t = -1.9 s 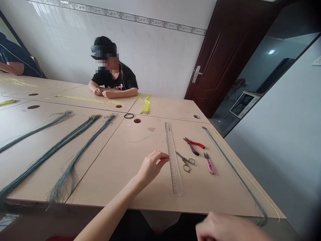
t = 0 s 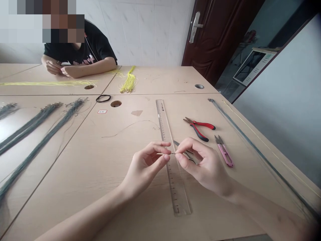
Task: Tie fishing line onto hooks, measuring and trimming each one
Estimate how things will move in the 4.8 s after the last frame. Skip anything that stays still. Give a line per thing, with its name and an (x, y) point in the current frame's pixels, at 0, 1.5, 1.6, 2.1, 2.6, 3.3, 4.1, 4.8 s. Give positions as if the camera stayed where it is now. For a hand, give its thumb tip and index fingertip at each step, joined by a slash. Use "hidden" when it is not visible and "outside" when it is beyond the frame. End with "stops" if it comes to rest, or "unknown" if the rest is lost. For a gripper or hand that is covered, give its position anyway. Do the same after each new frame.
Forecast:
small fishing hook with thin line: (173, 154) (170, 165) (170, 165) (169, 164) (171, 161) (171, 156) (169, 154) (170, 158)
left hand: (170, 154)/(170, 156) (168, 157)/(167, 169) (167, 157)/(166, 168) (169, 156)/(166, 168) (168, 154)/(169, 162) (174, 158)/(173, 167) (172, 156)/(170, 164) (173, 160)/(171, 168)
right hand: (178, 155)/(180, 160) (175, 166)/(175, 174) (176, 164)/(175, 171) (173, 164)/(171, 173) (175, 162)/(175, 170) (176, 155)/(175, 163) (174, 156)/(172, 159) (175, 159)/(178, 164)

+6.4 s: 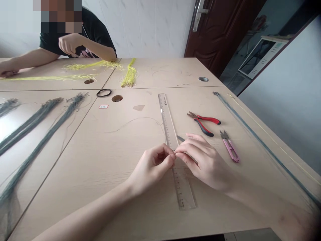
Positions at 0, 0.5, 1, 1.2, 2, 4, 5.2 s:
clear plastic ruler: (173, 144) (173, 144) (173, 144) (173, 144) (173, 144) (203, 154) (221, 143)
small fishing hook with thin line: (175, 153) (175, 152) (175, 151) (174, 152) (175, 151) (156, 134) (170, 148)
left hand: (176, 154)/(173, 163) (177, 156)/(180, 163) (175, 154)/(176, 165) (174, 157)/(175, 167) (176, 156)/(179, 162) (159, 137)/(158, 145) (172, 152)/(170, 159)
right hand: (180, 153)/(178, 159) (180, 152)/(180, 159) (181, 152)/(181, 158) (181, 153)/(181, 160) (182, 153)/(181, 160) (219, 217)/(195, 217) (188, 153)/(187, 146)

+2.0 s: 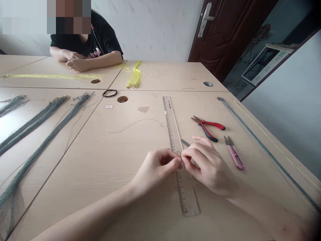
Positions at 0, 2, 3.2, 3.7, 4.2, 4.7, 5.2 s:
clear plastic ruler: (178, 148) (209, 161) (225, 149) (221, 150) stops
small fishing hook with thin line: (180, 155) (161, 137) (175, 152) (177, 153) stops
left hand: (181, 160)/(183, 167) (164, 139)/(162, 148) (177, 155)/(175, 163) (179, 157)/(180, 164) (179, 157)/(182, 164) stops
right hand: (187, 157)/(186, 164) (225, 226)/(199, 224) (194, 158)/(193, 151) (193, 158)/(193, 152) (194, 159)/(195, 154) (194, 160)/(196, 155) (196, 161)/(197, 156)

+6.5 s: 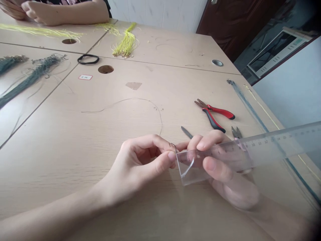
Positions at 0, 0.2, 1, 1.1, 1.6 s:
clear plastic ruler: (261, 149) (269, 98) (174, 138) (172, 139) (174, 137)
small fishing hook with thin line: (173, 147) (158, 130) (162, 132) (161, 134) (181, 166)
left hand: (176, 151)/(177, 160) (160, 134)/(159, 143) (165, 136)/(161, 149) (165, 136)/(161, 149) (181, 170)/(177, 181)
right hand: (209, 158)/(210, 154) (209, 134)/(198, 160) (176, 157)/(196, 176) (178, 155)/(203, 175) (185, 166)/(183, 169)

